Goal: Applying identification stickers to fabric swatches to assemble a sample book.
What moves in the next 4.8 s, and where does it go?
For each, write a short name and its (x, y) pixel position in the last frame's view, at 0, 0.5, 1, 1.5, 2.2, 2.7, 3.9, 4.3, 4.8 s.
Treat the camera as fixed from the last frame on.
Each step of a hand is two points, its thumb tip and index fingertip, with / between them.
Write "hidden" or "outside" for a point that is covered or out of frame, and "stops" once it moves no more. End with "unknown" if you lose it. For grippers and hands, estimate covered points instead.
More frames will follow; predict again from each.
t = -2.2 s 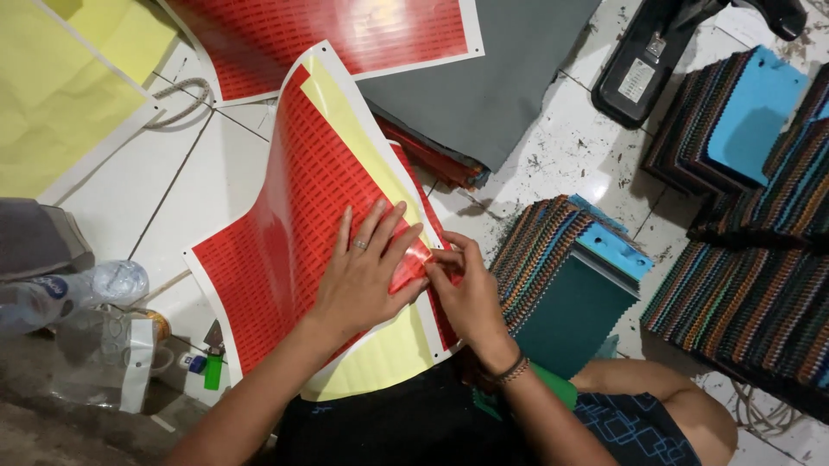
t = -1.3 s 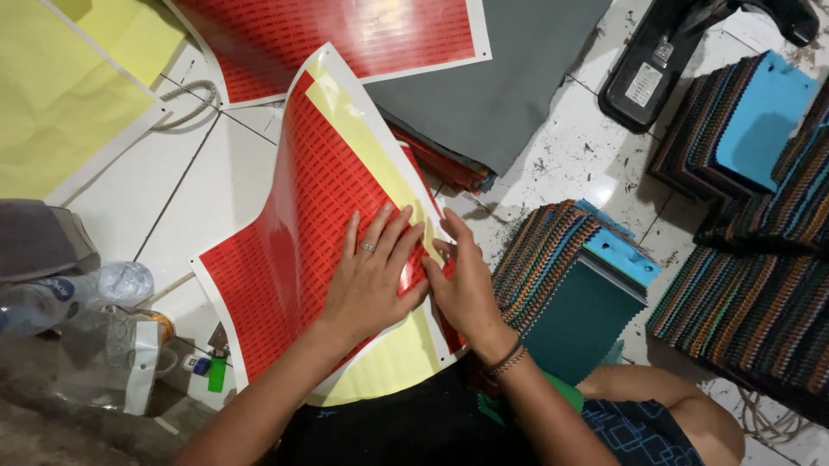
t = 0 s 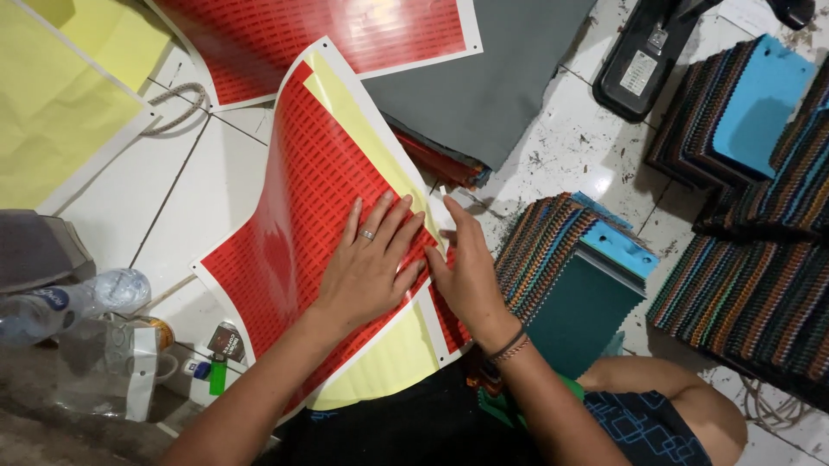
red sticker sheet, partly peeled with yellow backing: (333, 223) (332, 224) (330, 223) (347, 227) (372, 231) stops
fabric swatch book with blue header: (579, 307) (579, 307) (579, 307) (579, 307) (579, 307) (585, 321) stops
small red sticker: hidden hidden hidden (526, 240) (598, 282) (585, 268) hidden hidden hidden
small red sticker: hidden hidden hidden hidden (591, 313) (588, 307) (578, 327) (578, 330) (572, 333)
small red sticker: hidden hidden hidden hidden (599, 343) (594, 327) (592, 359) stops
left hand: (425, 263)/(422, 216) (424, 261)/(420, 215) (424, 261)/(421, 215) (433, 266)/(426, 221) (552, 284)/(560, 261) (582, 263)/(580, 232) (575, 313)/(568, 303) (574, 267)/(564, 258) (572, 266)/(555, 251)
right hand: (427, 248)/(446, 196) (434, 243)/(448, 179) (428, 241)/(437, 186) (542, 267)/(553, 223) (605, 284)/(600, 281) (604, 272)/(593, 274) (627, 288)/(614, 270) (623, 282)/(611, 267) (613, 274)/(614, 254)

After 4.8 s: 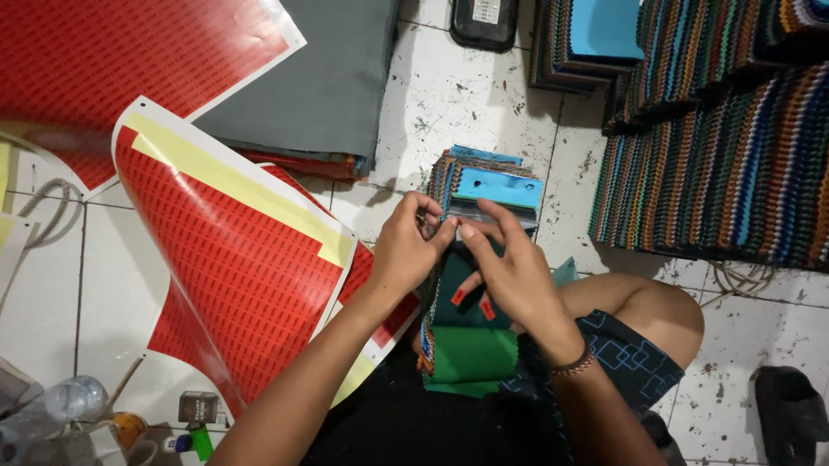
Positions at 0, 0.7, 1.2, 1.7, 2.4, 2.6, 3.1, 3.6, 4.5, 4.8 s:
small red sticker: (459, 296) (488, 290) (466, 224) (466, 223) (481, 243) hidden hidden hidden hidden hidden
small red sticker: (487, 309) (511, 326) (470, 290) (460, 290) (479, 303) (497, 286) (470, 224) (469, 236) (464, 221) (462, 219)
left hand: (454, 226)/(436, 217) (462, 243)/(465, 234) (460, 267)/(451, 260) (459, 225)/(440, 219) (469, 243)/(468, 234) (457, 276)/(461, 270) (463, 235)/(462, 235) (459, 239)/(460, 236) (455, 236)/(456, 221) (453, 235)/(454, 216)
right hand: (469, 227)/(482, 202) (517, 256)/(528, 214) (502, 237)/(516, 199) (494, 240)/(515, 196) (505, 260)/(521, 221) (531, 256)/(552, 218) (493, 258)/(528, 204) (477, 238)/(481, 223) (476, 218)/(474, 219) (472, 223)/(475, 223)

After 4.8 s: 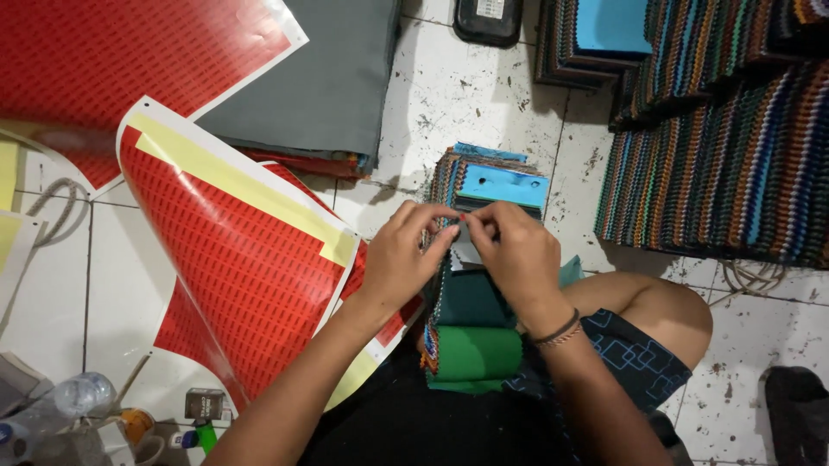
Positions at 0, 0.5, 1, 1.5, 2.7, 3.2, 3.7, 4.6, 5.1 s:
red sticker sheet, partly peeled with yellow backing: (240, 263) (240, 263) (240, 263) (240, 263) (235, 283) (223, 277) (215, 274) (225, 281) (226, 293)
left hand: (455, 233)/(456, 214) (461, 225)/(458, 215) (457, 213)/(463, 214) (459, 228)/(463, 224) (285, 261)/(271, 230) (288, 278)/(269, 246) (284, 276)/(282, 252) (288, 288)/(279, 257) (295, 295)/(276, 256)
right hand: (475, 220)/(478, 220) (494, 230)/(503, 203) (484, 245)/(481, 230) (476, 239)/(476, 217) (340, 253)/(338, 229) (305, 259)/(311, 245) (295, 254)/(294, 229) (296, 258)/(299, 217) (292, 276)/(297, 222)

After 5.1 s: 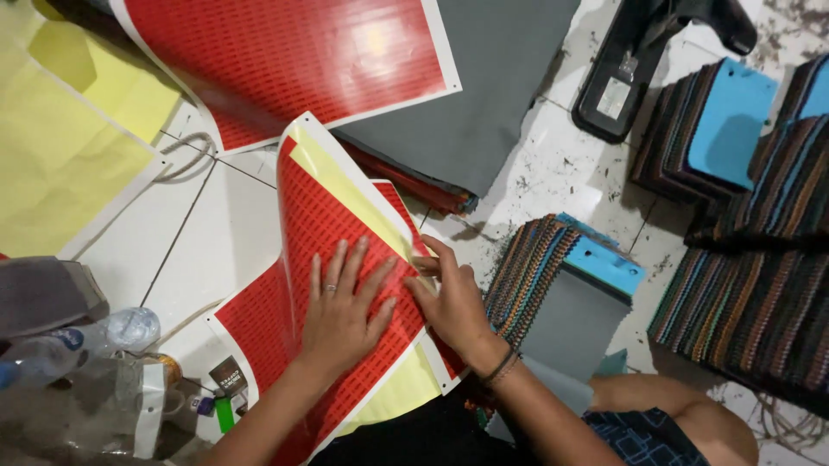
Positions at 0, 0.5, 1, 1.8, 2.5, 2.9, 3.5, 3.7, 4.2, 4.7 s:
red sticker sheet, partly peeled with yellow backing: (339, 278) (337, 283) (337, 278) (334, 275) (335, 281) (336, 283) (363, 274) stops
left hand: (396, 300)/(396, 260) (404, 298)/(403, 264) (403, 296)/(404, 264) (403, 296)/(400, 261) (402, 294)/(399, 260) (402, 296)/(399, 261) (484, 307)/(493, 289) (538, 286)/(540, 263) (567, 278)/(561, 254) (567, 278)/(559, 252)
right hand: (402, 282)/(420, 236) (416, 278)/(433, 239) (427, 267)/(448, 218) (422, 259)/(437, 204) (421, 270)/(432, 214) (415, 263)/(411, 212) (600, 328)/(584, 291) (599, 322)/(581, 290) (594, 317)/(574, 290) (587, 312)/(573, 288)

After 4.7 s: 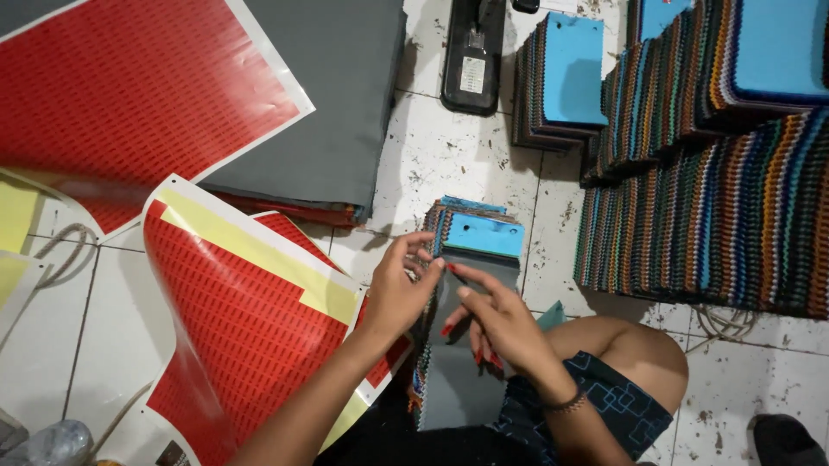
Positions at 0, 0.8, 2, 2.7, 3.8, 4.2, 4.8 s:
small red sticker: (447, 330) (458, 275) (463, 278) hidden hidden hidden hidden
small red sticker: (478, 357) (459, 332) (460, 340) (455, 269) (460, 280) hidden hidden
small red sticker: (496, 361) (482, 364) (479, 369) (455, 333) (459, 345) (481, 285) (456, 266)
left hand: (440, 262)/(430, 239) (449, 334)/(447, 317) (455, 278)/(456, 267) (448, 320)/(444, 315) (454, 278)/(454, 275) (452, 354)/(446, 328) (442, 269)/(435, 267)
right hand: (463, 289)/(456, 269) (483, 288)/(485, 253) (482, 299)/(487, 264) (483, 284)/(498, 245) (485, 299)/(504, 259) (501, 311)/(539, 267) (459, 296)/(500, 251)

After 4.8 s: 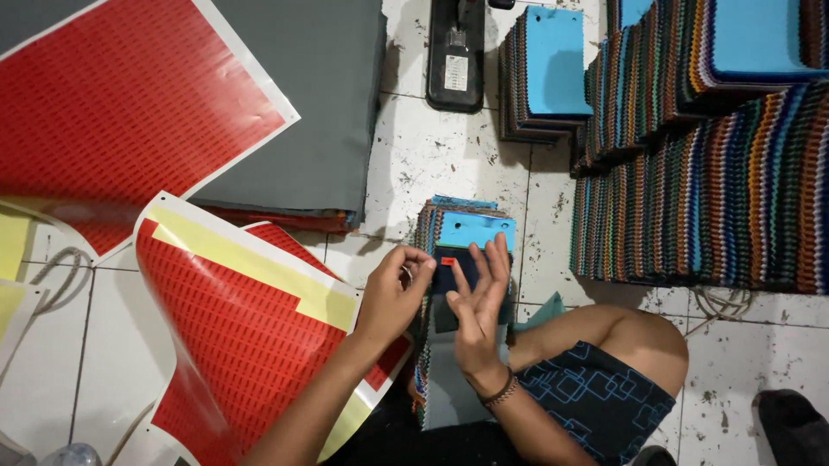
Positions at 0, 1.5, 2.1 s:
left hand: (435, 265)/(428, 263) (454, 317)/(458, 311) (440, 264)/(448, 264)
right hand: (453, 291)/(491, 243) (477, 331)/(463, 286) (472, 319)/(453, 292)

